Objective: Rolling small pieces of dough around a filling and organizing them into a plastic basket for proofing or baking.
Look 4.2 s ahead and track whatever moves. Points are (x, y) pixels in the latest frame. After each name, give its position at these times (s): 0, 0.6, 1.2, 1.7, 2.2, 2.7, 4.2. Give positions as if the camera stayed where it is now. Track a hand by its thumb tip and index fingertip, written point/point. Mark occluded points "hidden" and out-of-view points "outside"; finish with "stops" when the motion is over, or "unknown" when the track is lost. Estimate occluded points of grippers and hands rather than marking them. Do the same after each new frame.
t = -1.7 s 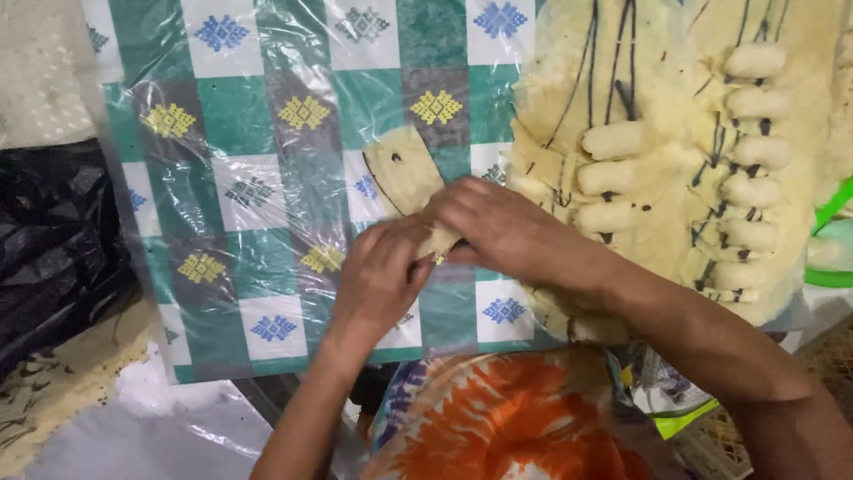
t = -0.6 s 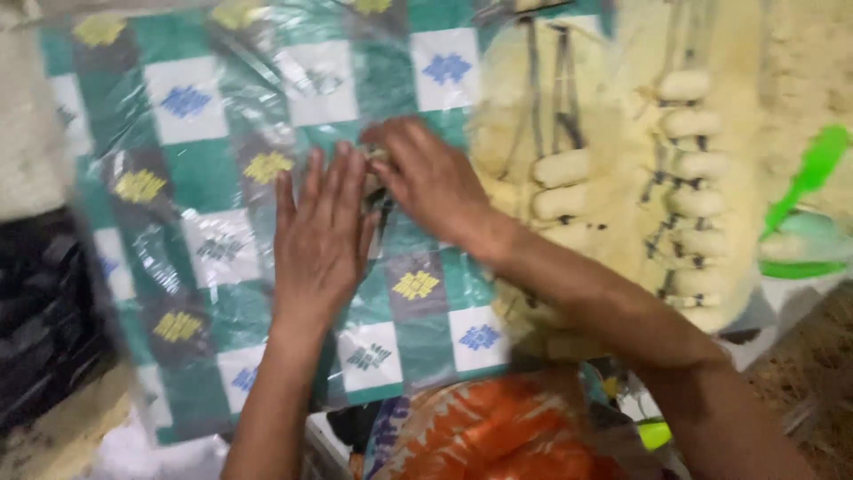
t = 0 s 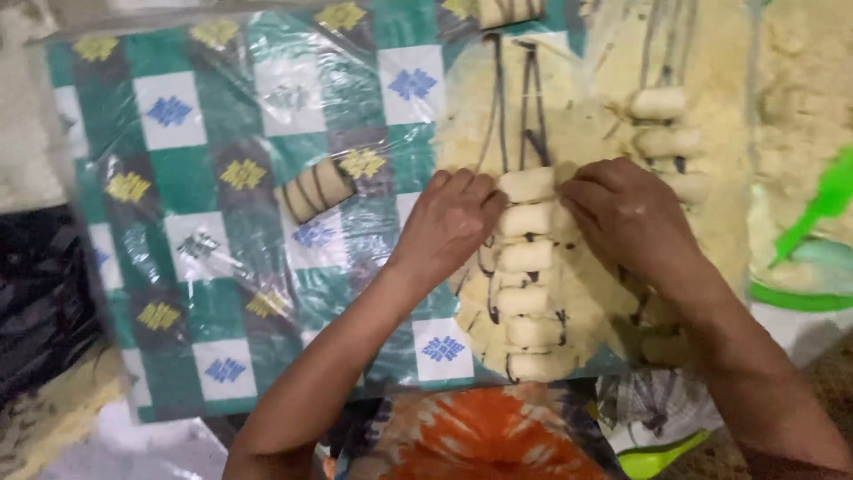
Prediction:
chocolate-striped dough roll: (526, 184) (531, 153) (525, 143) (523, 141) (523, 149) (532, 106) (512, 36)
left hand: (499, 204)/(496, 206) (501, 174)/(492, 163) (522, 190)/(484, 130) (488, 130)/(469, 156) (521, 178)/(523, 156) (532, 149)/(541, 136) (492, 46)/outside
right hand: (567, 200)/(569, 192) (544, 156)/(560, 150) (553, 171)/(557, 125) (566, 146)/(586, 159) (527, 159)/(535, 150) (546, 52)/(538, 31) (518, 34)/(549, 2)

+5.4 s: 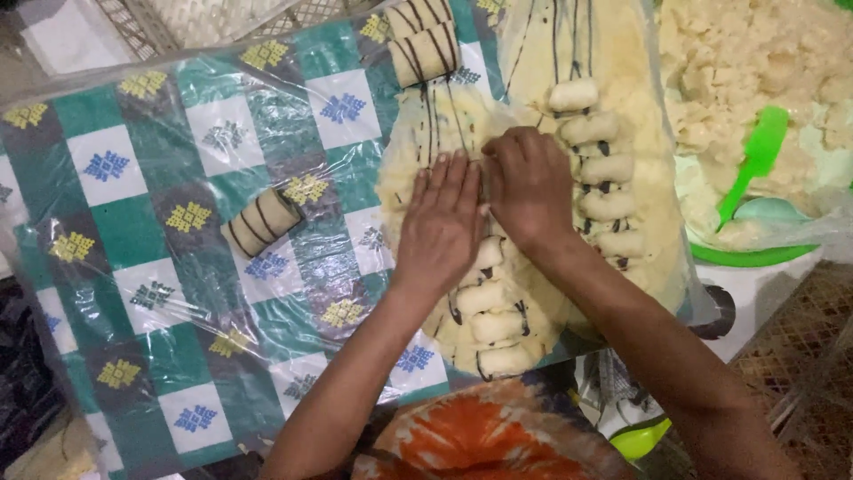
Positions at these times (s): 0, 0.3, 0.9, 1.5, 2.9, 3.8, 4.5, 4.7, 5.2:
chocolate-striped dough roll: (482, 200) (460, 185) (461, 179) (465, 187) (458, 129) (448, 85) stops
chocolate-striped dough roll: (485, 253) (485, 253) (485, 253) (485, 253) (485, 253) (478, 252) (474, 215) (478, 211) (465, 217)
left hand: (479, 205)/(477, 159) (456, 218)/(425, 164) (416, 173)/(406, 191) (462, 200)/(472, 174) (446, 142)/(430, 76) (459, 275)/(451, 277) (466, 218)/(462, 213) (476, 226)/(469, 182) (443, 243)/(422, 202)
right hand: (490, 171)/(487, 147) (491, 212)/(488, 165) (513, 173)/(530, 184) (471, 195)/(472, 184) (458, 157)/(467, 109) (501, 280)/(501, 272) (480, 224)/(486, 216) (480, 196)/(482, 177) (504, 231)/(499, 196)

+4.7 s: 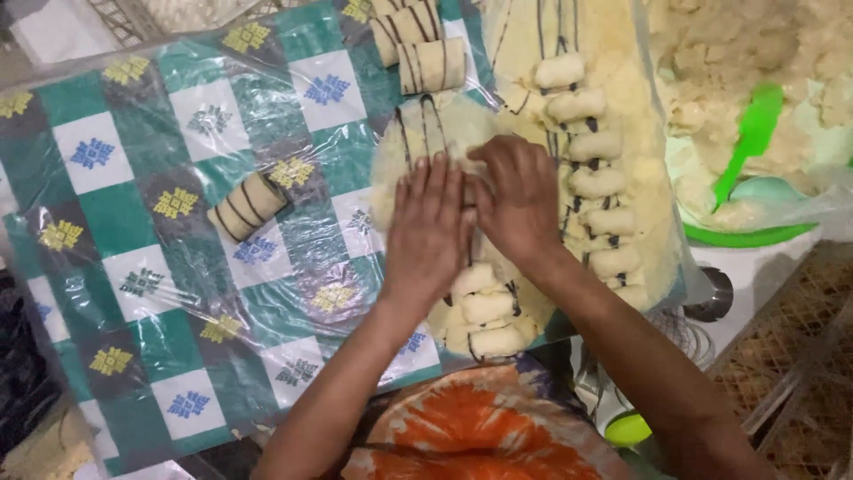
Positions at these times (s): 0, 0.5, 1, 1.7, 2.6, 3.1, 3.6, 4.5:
chocolate-striped dough roll: (432, 65) (432, 65) (432, 65) (432, 65) (432, 65) (432, 65) (432, 65) (446, 76)
chocolate-striped dough roll: (468, 191) (456, 197) (482, 197) (455, 192) (457, 193) (448, 147) (444, 93) hidden
left hand: (466, 206)/(458, 160) (434, 224)/(412, 183) (463, 202)/(449, 209) (420, 110)/(399, 110) (453, 212)/(450, 184) (435, 168)/(437, 105) (449, 122)/(463, 69) (286, 199)/(284, 189)
right hand: (470, 177)/(471, 157) (494, 210)/(489, 176) (505, 181)/(520, 186) (476, 192)/(479, 185) (464, 213)/(456, 180) (452, 161)/(455, 125) (459, 96)/(466, 76) (453, 67)/(472, 54)

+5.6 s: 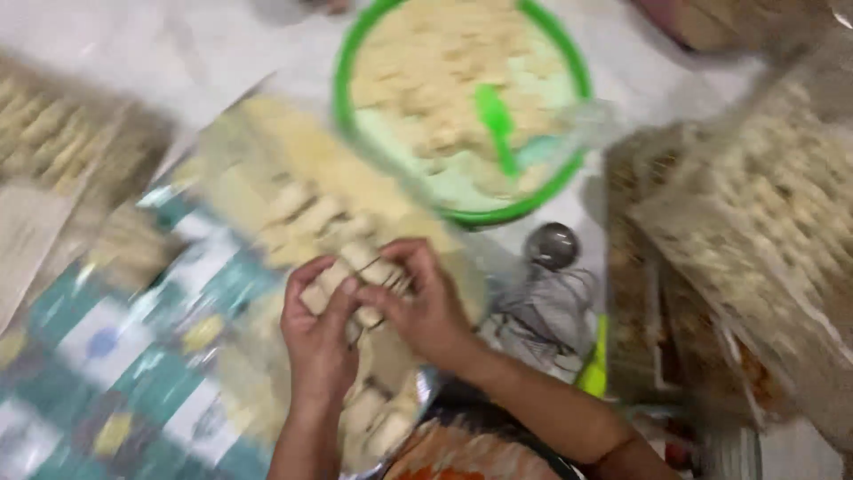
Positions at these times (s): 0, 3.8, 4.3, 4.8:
right hand: (364, 289)/(385, 256) outside outside (791, 324)/(762, 287)

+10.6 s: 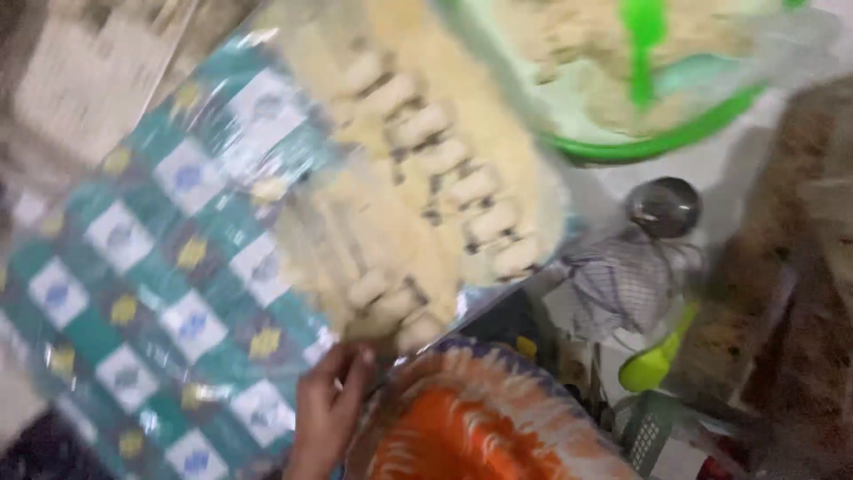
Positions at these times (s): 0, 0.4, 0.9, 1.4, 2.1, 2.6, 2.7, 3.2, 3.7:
chocolate-striped dough roll: (368, 287) (360, 278) (363, 271) (354, 255) (343, 241) (337, 254) (340, 259) (332, 229) (343, 239)
left hand: (370, 357)/(377, 354) (340, 315)/(343, 303) (344, 290)/(334, 290) (359, 277)/(330, 235) (299, 271)/(303, 291) (343, 272)/(336, 255) (333, 268)/(328, 247) (339, 256)/(335, 239) (342, 258)/(330, 242)

